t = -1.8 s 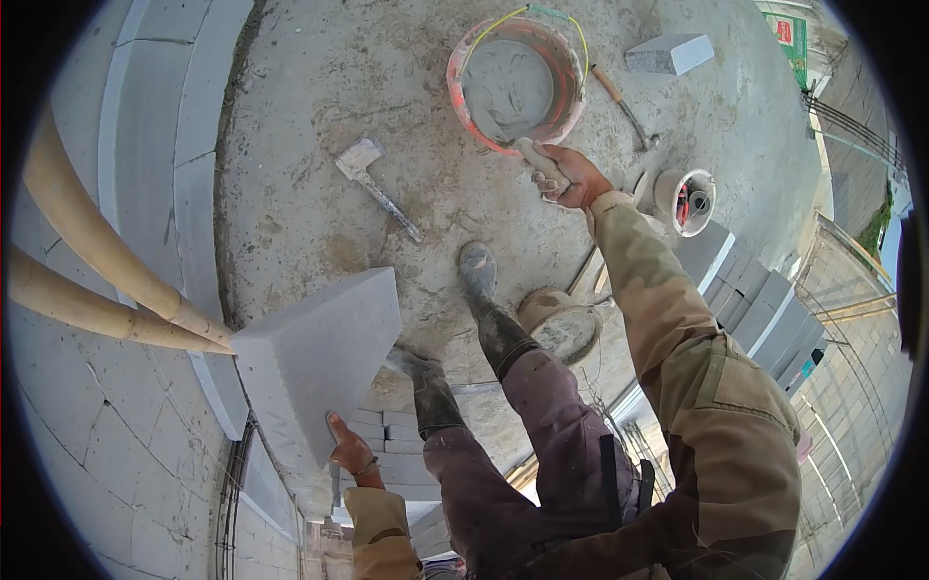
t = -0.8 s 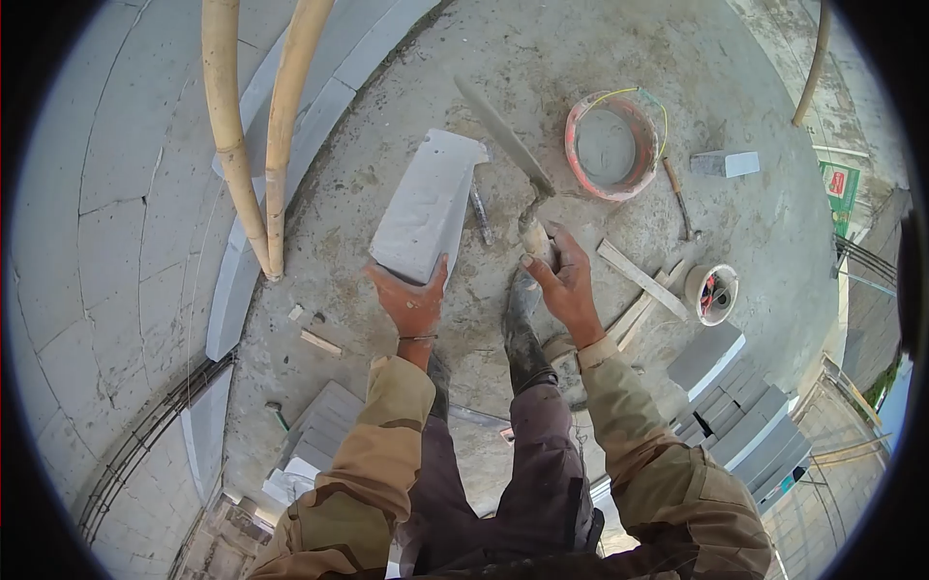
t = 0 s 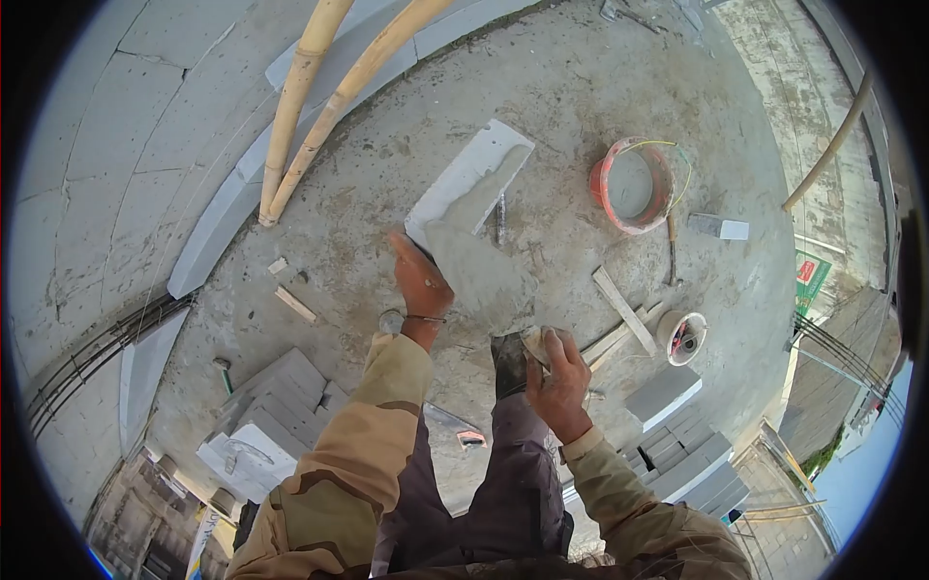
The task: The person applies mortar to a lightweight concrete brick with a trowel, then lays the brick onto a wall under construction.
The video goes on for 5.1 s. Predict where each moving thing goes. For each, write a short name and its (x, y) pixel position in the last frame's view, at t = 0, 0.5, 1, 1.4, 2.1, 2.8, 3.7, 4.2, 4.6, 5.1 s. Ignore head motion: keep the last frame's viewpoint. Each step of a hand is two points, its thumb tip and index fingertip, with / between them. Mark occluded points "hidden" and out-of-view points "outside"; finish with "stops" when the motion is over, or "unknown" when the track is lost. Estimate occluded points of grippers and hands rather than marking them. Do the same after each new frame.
grey lightweight concrete brick: (464, 188) (444, 245) (419, 292) (435, 297) (411, 286) (379, 322) (397, 334) (394, 333) (398, 333) (393, 357)
mortar-covered trowel: (491, 283) (484, 310) (462, 270) (488, 220) (519, 311) (637, 164) (640, 227) (615, 212) (578, 228) (478, 249)
left hand: (454, 245)/(410, 232) (450, 297)/(401, 260) (438, 334)/(400, 304) (432, 338)/(393, 311) (408, 332)/(369, 296) (372, 386)/(359, 377) (396, 399)/(378, 393) (394, 402)/(378, 397) (401, 400)/(381, 391) (387, 435)/(377, 427)
right hand: (537, 360)/(547, 331) (557, 408)/(567, 368) (523, 314)/(550, 321) (549, 291)/(559, 295) (569, 380)/(578, 362) (645, 192)/(645, 192) (646, 224)/(636, 231) (624, 240)/(611, 241) (596, 257)/(582, 260) (488, 291)/(483, 277)

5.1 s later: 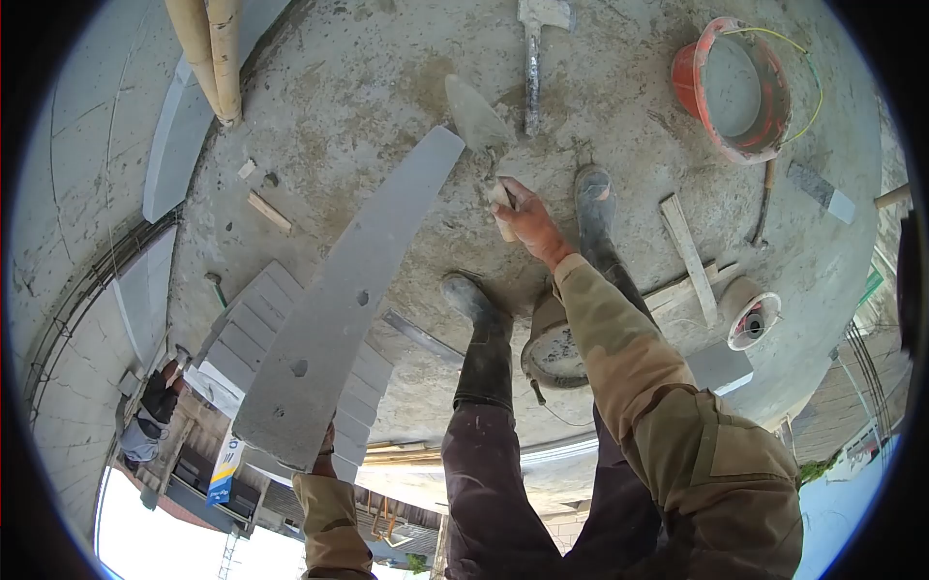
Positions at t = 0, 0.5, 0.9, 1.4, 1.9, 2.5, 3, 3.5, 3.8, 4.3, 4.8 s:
grey lightweight concrete brick: (341, 297) (347, 333) (347, 330) (349, 313) (334, 275) (331, 273) (326, 267) (335, 303) (360, 334) (360, 348) (317, 359)
mortar-covered trowel: (482, 138) (441, 154) (427, 201) (385, 396) (753, 220) (732, 126) (747, 119) (512, 144) (443, 154) (326, 334) (288, 475)
left hand: (318, 410)/(309, 397) (329, 411)/(316, 403) (329, 401)/(316, 390) (338, 385)/(323, 370) (326, 383)/(309, 369) (317, 392)/(293, 374) (307, 396)/(289, 375) (338, 408)/(317, 394) (337, 406)/(325, 392) (309, 390)/(313, 375) (290, 407)/(285, 385)
right hand: (491, 207)/(490, 183) (440, 207)/(449, 181) (437, 264)/(443, 242) (424, 448)/(411, 427) (735, 315)/(754, 291) (740, 183)/(744, 184) (771, 167)/(757, 173) (569, 214)/(563, 187) (501, 199)/(494, 172) (398, 360)/(353, 336) (342, 509)/(300, 478)

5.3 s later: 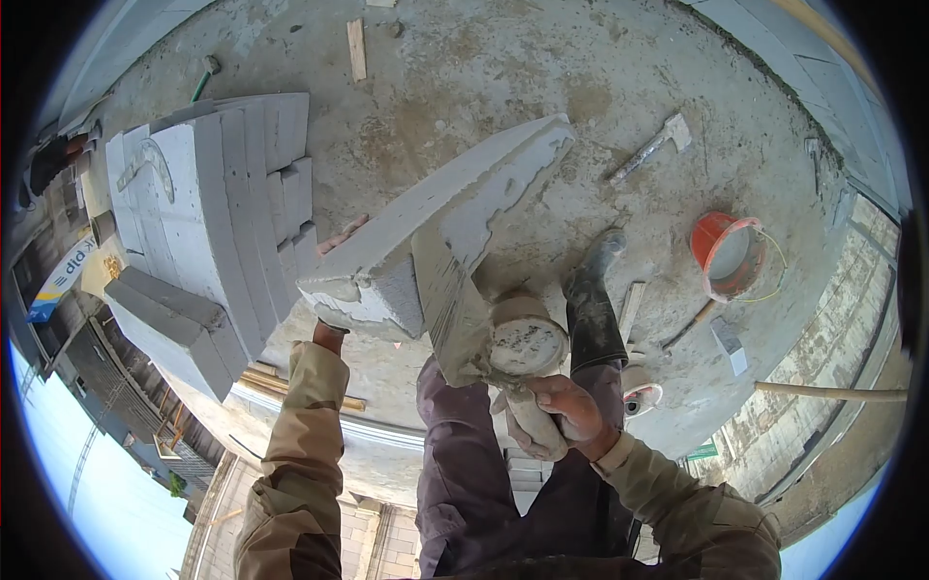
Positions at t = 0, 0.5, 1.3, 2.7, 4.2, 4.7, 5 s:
grey lightweight concrete brick: (436, 225) (442, 215) (422, 157) (409, 214) (371, 207) (397, 181) (406, 179)
mortar-covered trowel: (462, 322) (575, 299) (731, 272) (584, 194) (531, 152) (639, 190) (744, 291)
left hand: (349, 245)/(349, 235) (341, 247)/(349, 243) (340, 260)/(326, 229) (347, 291)/(325, 264) (322, 285)/(307, 260) (326, 281)/(319, 251) (321, 280)/(323, 254)
right hand: (547, 397)/(501, 409) (624, 385)/(594, 384) (734, 290)/(729, 294) (630, 261)/(629, 233) (578, 176)/(568, 151) (653, 246)/(659, 223) (729, 335)/(733, 327)

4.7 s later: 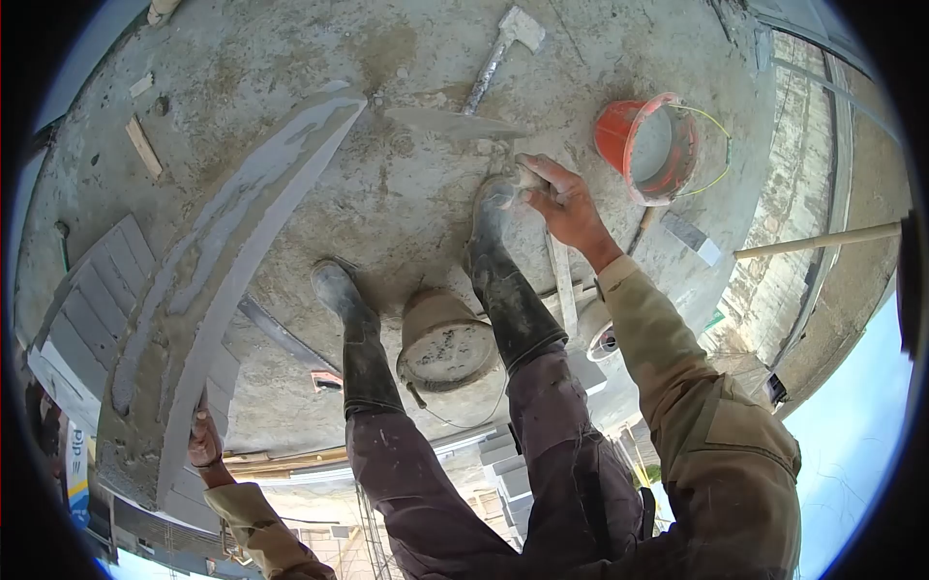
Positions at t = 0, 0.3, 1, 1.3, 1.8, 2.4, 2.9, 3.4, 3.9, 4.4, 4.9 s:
grey lightweight concrete brick: (211, 275) (213, 271) (219, 247) (219, 240) (217, 248) (205, 286) (223, 300) (214, 301) (216, 309) (184, 306) (175, 314)
mortar-covered trowel: (472, 130) (687, 188) (653, 176) (664, 175) (673, 189) (602, 144) (279, 197) (307, 166) (190, 430) (147, 426) (253, 431)
left hand: (200, 417)/(183, 390) (191, 424)/(181, 398) (187, 428)/(161, 383) (188, 423)/(164, 378) (187, 432)/(163, 384) (189, 422)/(169, 393) (189, 405)/(179, 385) (198, 401)/(175, 370) (196, 417)/(183, 387) (195, 417)/(179, 382) (204, 410)/(178, 390)
right hand: (526, 197)/(521, 162) (687, 252)/(689, 238) (662, 221)/(662, 219) (667, 204)/(665, 219) (673, 227)/(655, 220) (601, 221)/(594, 205) (341, 197)/(318, 168) (357, 169)/(333, 145) (251, 415)/(210, 394) (230, 468)/(205, 447) (336, 481)/(318, 462)

